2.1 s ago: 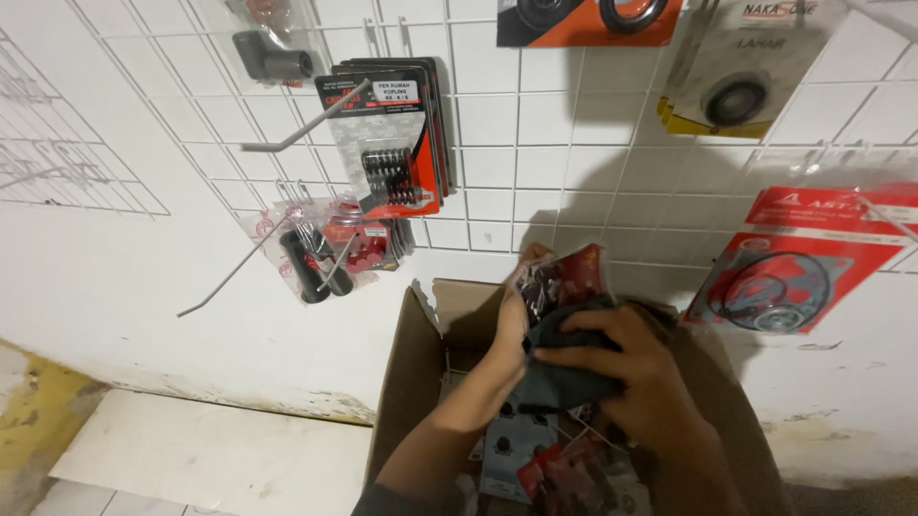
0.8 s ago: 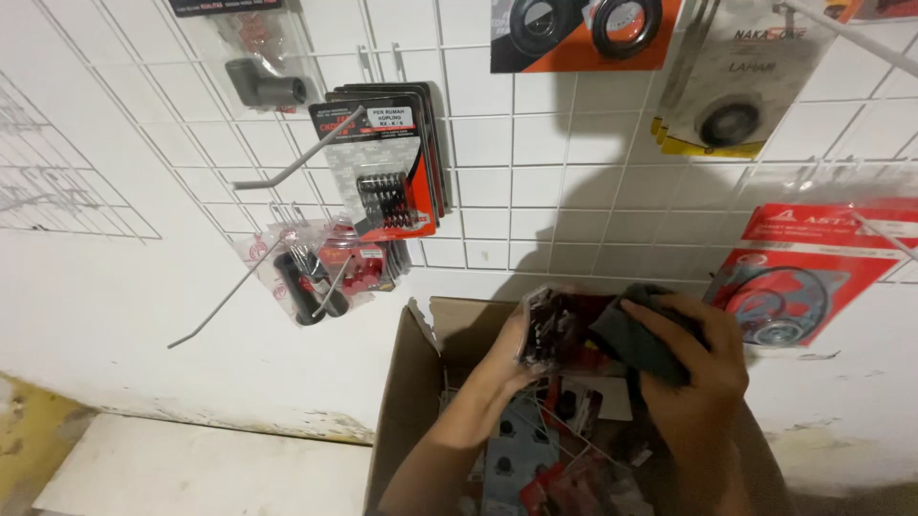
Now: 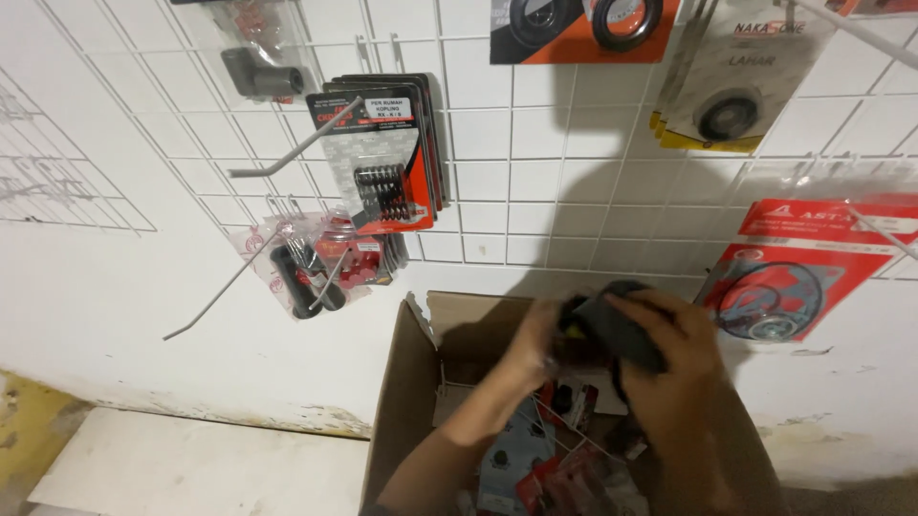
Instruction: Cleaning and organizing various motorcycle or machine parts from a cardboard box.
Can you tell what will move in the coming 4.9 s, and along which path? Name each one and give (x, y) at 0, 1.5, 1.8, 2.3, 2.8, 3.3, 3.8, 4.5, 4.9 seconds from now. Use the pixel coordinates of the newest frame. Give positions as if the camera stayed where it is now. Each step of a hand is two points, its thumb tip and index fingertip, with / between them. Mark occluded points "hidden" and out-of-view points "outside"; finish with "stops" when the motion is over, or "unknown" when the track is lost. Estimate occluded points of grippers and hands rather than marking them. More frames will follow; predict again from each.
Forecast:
red and clear plastic parts packets: (568, 344) (576, 341) (578, 301) (567, 304) (567, 310) (562, 309) (572, 329) (551, 308) (568, 308)
dark grey and yellow cloth: (617, 327) (616, 327) (579, 360) (567, 372) (567, 376) (590, 334) (638, 313) (597, 349) (595, 343)
left hand: (555, 286)/(579, 280) (578, 300)/(589, 307) (559, 299)/(566, 276) (544, 281)/(563, 270) (545, 291)/(562, 274) (559, 305)/(568, 273) (553, 296)/(577, 287) (556, 285)/(573, 279) (588, 312)/(603, 314)
right hand: (617, 350)/(609, 304) (623, 355)/(611, 306) (588, 380)/(573, 339) (590, 399)/(560, 354) (582, 395)/(563, 351) (602, 358)/(586, 315) (636, 337)/(623, 291) (615, 363)/(588, 326) (603, 356)/(591, 321)

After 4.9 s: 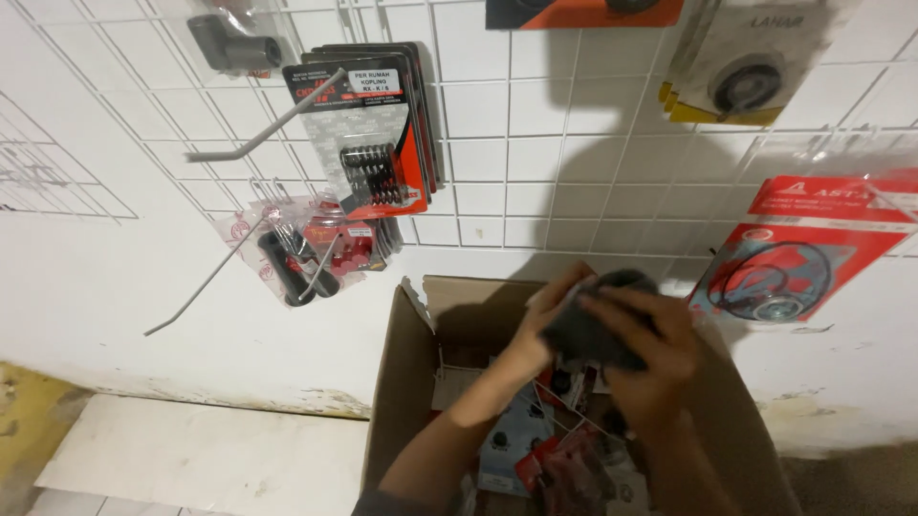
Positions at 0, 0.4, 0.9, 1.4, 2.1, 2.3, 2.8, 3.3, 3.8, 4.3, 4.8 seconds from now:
red and clear plastic parts packets: (567, 289) (585, 289) (581, 268) (579, 285) (592, 248) (569, 295) hidden hidden hidden (577, 304) hidden
dark grey and yellow cloth: (595, 324) (584, 332) (620, 325) (637, 323) (591, 320) (608, 292) (606, 318) (580, 333) (586, 326) (622, 307) (618, 317)
left hand: (588, 293)/(603, 294) (584, 275)/(593, 284) (598, 277)/(584, 265) (549, 254)/(538, 219) (561, 265)/(579, 214) (551, 272)/(587, 242) (582, 274)/(614, 244) (560, 267)/(605, 249) (566, 277)/(622, 250) (567, 279)/(616, 279) (578, 290)/(626, 273)
right hand: (602, 337)/(591, 302) (589, 338)/(581, 309) (598, 312)/(620, 278) (620, 298)/(639, 286) (599, 372)/(591, 336) (606, 343)/(602, 291) (621, 342)/(588, 314) (586, 381)/(566, 330) (590, 362)/(580, 329) (619, 335)/(611, 311) (621, 342)/(608, 313)

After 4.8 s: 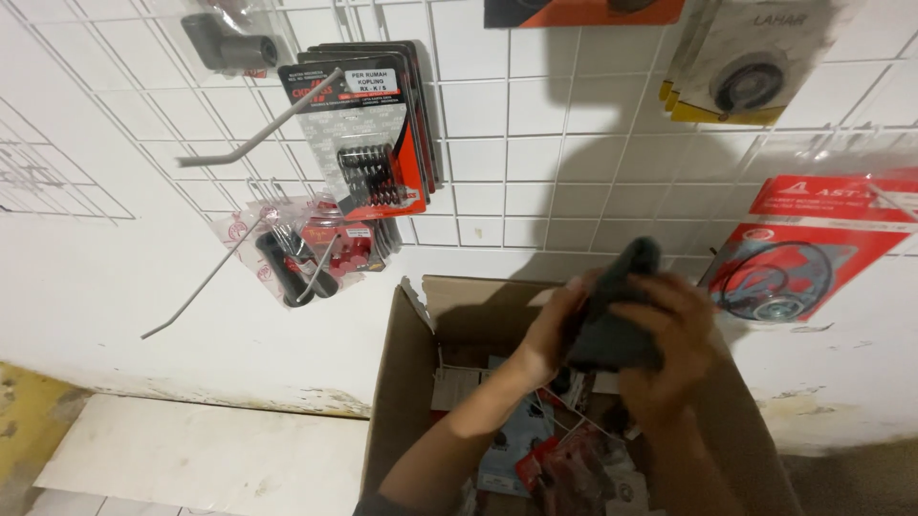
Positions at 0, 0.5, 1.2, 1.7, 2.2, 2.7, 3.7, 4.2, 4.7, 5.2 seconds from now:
red and clear plastic parts packets: hidden hidden hidden hidden (586, 309) (599, 301) (575, 289) (564, 285) (564, 280) (528, 270)
dark grey and yellow cloth: (617, 312) (595, 326) (615, 319) (597, 326) (618, 319) (642, 308) (628, 314) (618, 312) (608, 315) (618, 340)
left hand: (577, 286)/(625, 267) (577, 280)/(614, 279) (589, 281)/(631, 268) (567, 276)/(629, 262) (561, 282)/(631, 261) (579, 299)/(616, 266) (575, 256)/(587, 287) (549, 248)/(563, 279) (536, 247)/(570, 240) (497, 250)/(518, 219)
right hand: (620, 338)/(606, 308) (605, 365)/(596, 313) (630, 356)/(621, 305) (612, 353)/(606, 310) (633, 350)/(616, 307) (648, 311)/(637, 293) (631, 323)/(634, 292) (629, 322)/(617, 292) (621, 323)/(607, 291) (615, 352)/(611, 304)

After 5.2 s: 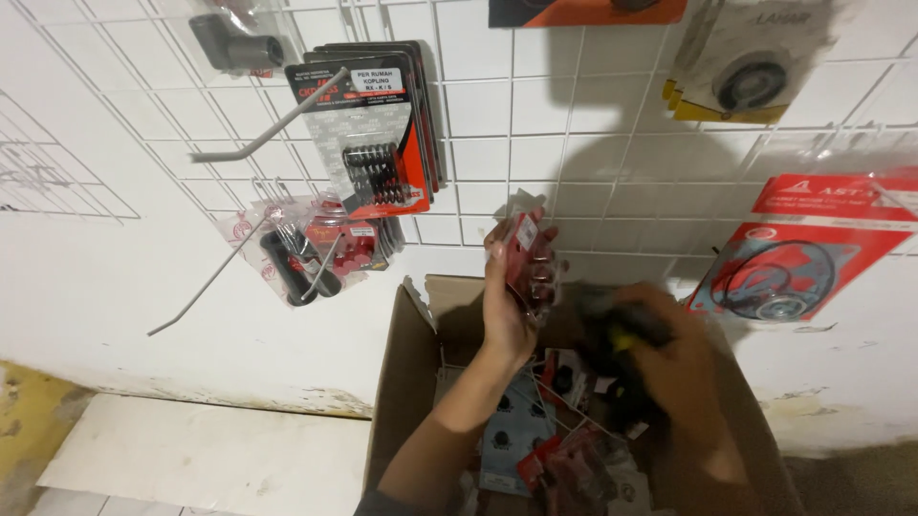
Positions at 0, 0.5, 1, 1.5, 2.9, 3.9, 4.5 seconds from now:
red and clear plastic parts packets: (531, 267) (546, 261) (538, 263) (556, 267) (571, 271) (547, 273) (561, 287)
dark grey and yellow cloth: (620, 337) (559, 317) (562, 324) (558, 339) (569, 321) (579, 344) (621, 306)
left hand: (500, 246)/(521, 217) (523, 253)/(559, 246) (535, 305)/(539, 246) (530, 252)/(583, 260) (548, 242)/(570, 247) (502, 230)/(584, 230) (524, 238)/(598, 244)
right hand: (616, 349)/(612, 301) (571, 347)/(558, 299) (592, 362)/(550, 321) (600, 362)/(554, 325) (594, 352)/(570, 310) (619, 380)/(573, 340) (623, 342)/(610, 298)

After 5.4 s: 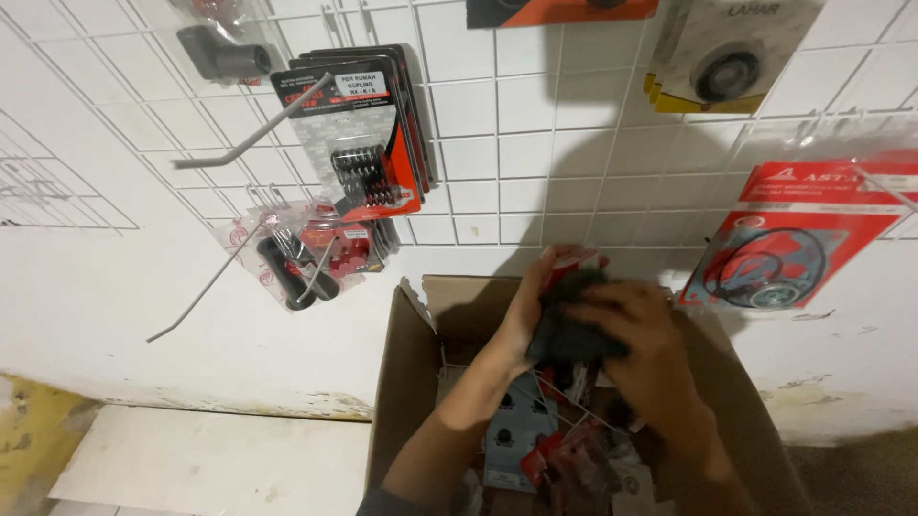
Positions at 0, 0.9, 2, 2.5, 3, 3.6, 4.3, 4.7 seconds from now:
red and clear plastic parts packets: (571, 268) (591, 279) (572, 341) (565, 317) (558, 292) (555, 293) (570, 294) (576, 283)
dark grey and yellow cloth: (574, 324) (562, 331) (611, 298) (585, 308) (616, 321) (618, 323) (654, 323) (640, 301)
left hand: (550, 243)/(585, 250) (561, 299)/(579, 262) (570, 274)/(603, 274) (579, 314)/(575, 268) (569, 259)/(578, 281) (559, 246)/(559, 289) (562, 262)/(564, 261) (571, 263)/(568, 284)
right hand: (608, 353)/(570, 310) (590, 357)/(563, 306) (623, 320)/(621, 288) (597, 327)/(598, 302) (620, 321)/(620, 287) (614, 325)/(626, 294) (656, 319)/(660, 281) (638, 294)/(680, 266)

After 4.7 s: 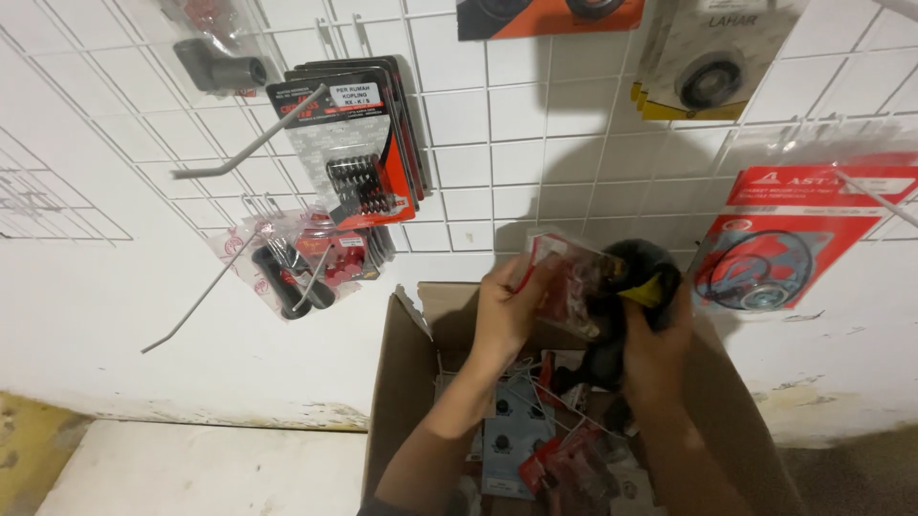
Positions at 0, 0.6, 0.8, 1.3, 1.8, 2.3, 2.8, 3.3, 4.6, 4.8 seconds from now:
red and clear plastic parts packets: (565, 284) (586, 294) (569, 291) (626, 286) (597, 273) (619, 244) (605, 248) (589, 252) (585, 294) (586, 292)
dark grey and yellow cloth: (628, 301) (666, 295) (641, 302) (697, 290) (715, 285) (599, 300) (607, 309) (573, 328) (661, 292) (659, 296)
left hand: (559, 264)/(557, 285) (578, 289)/(570, 309) (563, 280)/(565, 281) (615, 315)/(608, 297) (603, 292)/(584, 241) (593, 330)/(603, 274) (590, 340)/(602, 270) (537, 288)/(581, 256) (561, 266)/(569, 268) (559, 261)/(534, 248)
right hand: (627, 293)/(666, 266) (657, 291)/(689, 270) (643, 298)/(668, 281) (693, 294)/(716, 273) (700, 297)/(742, 273) (605, 326)/(597, 279) (641, 307)/(608, 281) (597, 346)/(587, 306) (646, 282)/(658, 279) (627, 292)/(658, 271)

